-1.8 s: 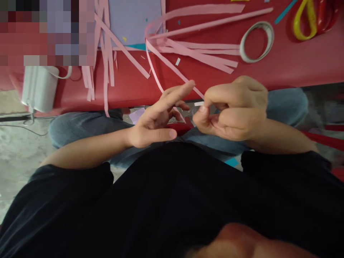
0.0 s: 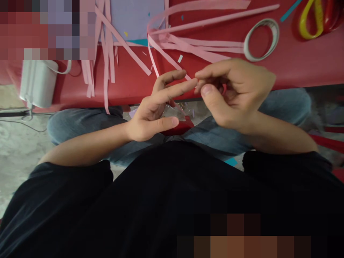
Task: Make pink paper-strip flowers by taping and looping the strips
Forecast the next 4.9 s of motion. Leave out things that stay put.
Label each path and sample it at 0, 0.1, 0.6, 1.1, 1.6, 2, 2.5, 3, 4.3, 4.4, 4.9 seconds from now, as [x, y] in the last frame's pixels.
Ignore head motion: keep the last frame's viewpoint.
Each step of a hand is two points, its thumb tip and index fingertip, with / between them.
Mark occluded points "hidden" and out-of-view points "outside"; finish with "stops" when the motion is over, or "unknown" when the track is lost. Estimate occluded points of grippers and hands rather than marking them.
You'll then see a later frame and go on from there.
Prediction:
pink paper-strip flower: [171, 40] [171, 40] [171, 40] [171, 40] [171, 40] [171, 40] [171, 40] [170, 42] [135, 121] [134, 118] [146, 116]
small piece of tape: [196, 79] [196, 78] [197, 84] [194, 74] [198, 84] [189, 95] outside outside hidden hidden hidden
left hand: [174, 127]/[190, 82] [174, 128]/[190, 82] [184, 125]/[193, 85] [175, 117]/[187, 75] [178, 131]/[193, 88] [175, 105]/[184, 73] [151, 73]/[147, 69] [137, 57]/[132, 57] [162, 143]/[162, 108] [166, 134]/[165, 108] [170, 126]/[172, 108]
right hand: [202, 91]/[197, 79] [204, 90]/[194, 79] [193, 86]/[197, 90] [200, 89]/[198, 78] [197, 86]/[196, 87] [194, 100]/[189, 97] [194, 53]/[197, 8] [179, 44]/outside [178, 128]/[217, 95] [176, 120]/[185, 103] [175, 122]/[186, 99]

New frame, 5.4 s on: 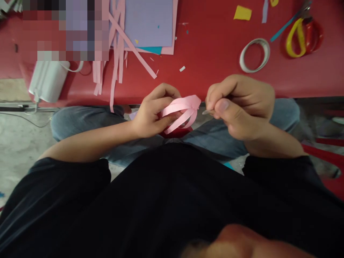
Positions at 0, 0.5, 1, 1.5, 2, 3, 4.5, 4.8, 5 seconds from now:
left hand: [182, 118]/[182, 111] [181, 122]/[185, 111] [180, 122]/[184, 114] [181, 122]/[184, 115] [181, 125]/[184, 115] [182, 118]/[178, 113] [179, 121]/[166, 114] [177, 120]/[172, 109] [180, 124]/[173, 111]
right hand: [210, 108]/[206, 109] [201, 105]/[206, 113] [202, 109]/[204, 115] [204, 108]/[204, 114] [205, 111]/[206, 116] [191, 132]/[185, 102] unknown

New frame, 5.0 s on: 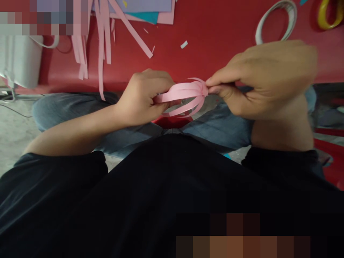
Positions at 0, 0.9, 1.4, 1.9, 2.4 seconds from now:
pink paper-strip flower: [186, 96] [156, 111] [125, 97] [118, 86] [126, 83]
left hand: [179, 114]/[172, 99] [158, 121]/[157, 112] [128, 113]/[133, 90] [118, 99]/[124, 86] [125, 94]/[132, 85]
right hand: [206, 85]/[201, 85] [179, 56]/[175, 54] outside unknown

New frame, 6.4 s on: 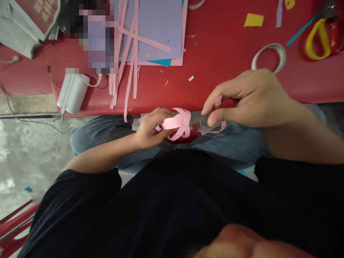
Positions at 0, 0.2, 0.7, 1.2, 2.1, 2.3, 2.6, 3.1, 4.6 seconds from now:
pink paper-strip flower: [178, 123] [179, 125] [181, 126] [182, 128] [183, 129] [183, 129] [184, 129] [184, 129] [184, 135]
pink paper strip: [222, 125] [226, 125] [205, 115] [195, 127] [195, 126] [195, 126] [194, 128] [195, 127] hidden
left hand: [177, 131]/[175, 124] [177, 132]/[176, 125] [176, 133]/[176, 125] [176, 137]/[177, 127] [177, 137]/[178, 128] [177, 137]/[179, 129] [178, 139]/[177, 129] [179, 138]/[178, 129] [178, 141]/[179, 134]
right hand: [201, 122]/[204, 119] [205, 107]/[199, 117] [202, 111]/[202, 118] [194, 133]/[200, 112] [193, 130]/[197, 119] [195, 135]/[197, 119] [194, 137]/[197, 121] [194, 132]/[201, 120] [195, 132]/[198, 137]

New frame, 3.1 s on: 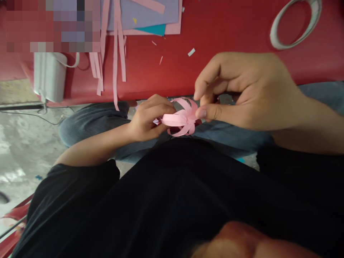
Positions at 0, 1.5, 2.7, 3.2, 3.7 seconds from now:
pink paper-strip flower: [182, 117] [182, 124] [183, 117] [183, 101] [217, 90]
left hand: [176, 127]/[175, 117] [175, 130]/[176, 123] [179, 126]/[181, 118] [184, 115]/[180, 101] [197, 141]/[192, 117]
right hand: [193, 120]/[202, 104] [195, 119]/[198, 126] [197, 117]/[197, 123] [186, 116]/[184, 108] [214, 100]/[205, 91]

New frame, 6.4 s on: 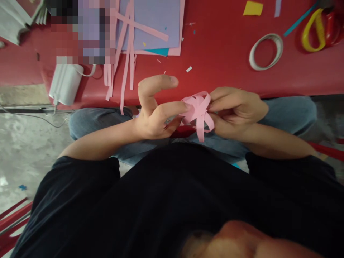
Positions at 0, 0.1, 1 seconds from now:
right hand: [201, 121]/[201, 110] [200, 118]/[200, 109] [198, 121]/[194, 111]

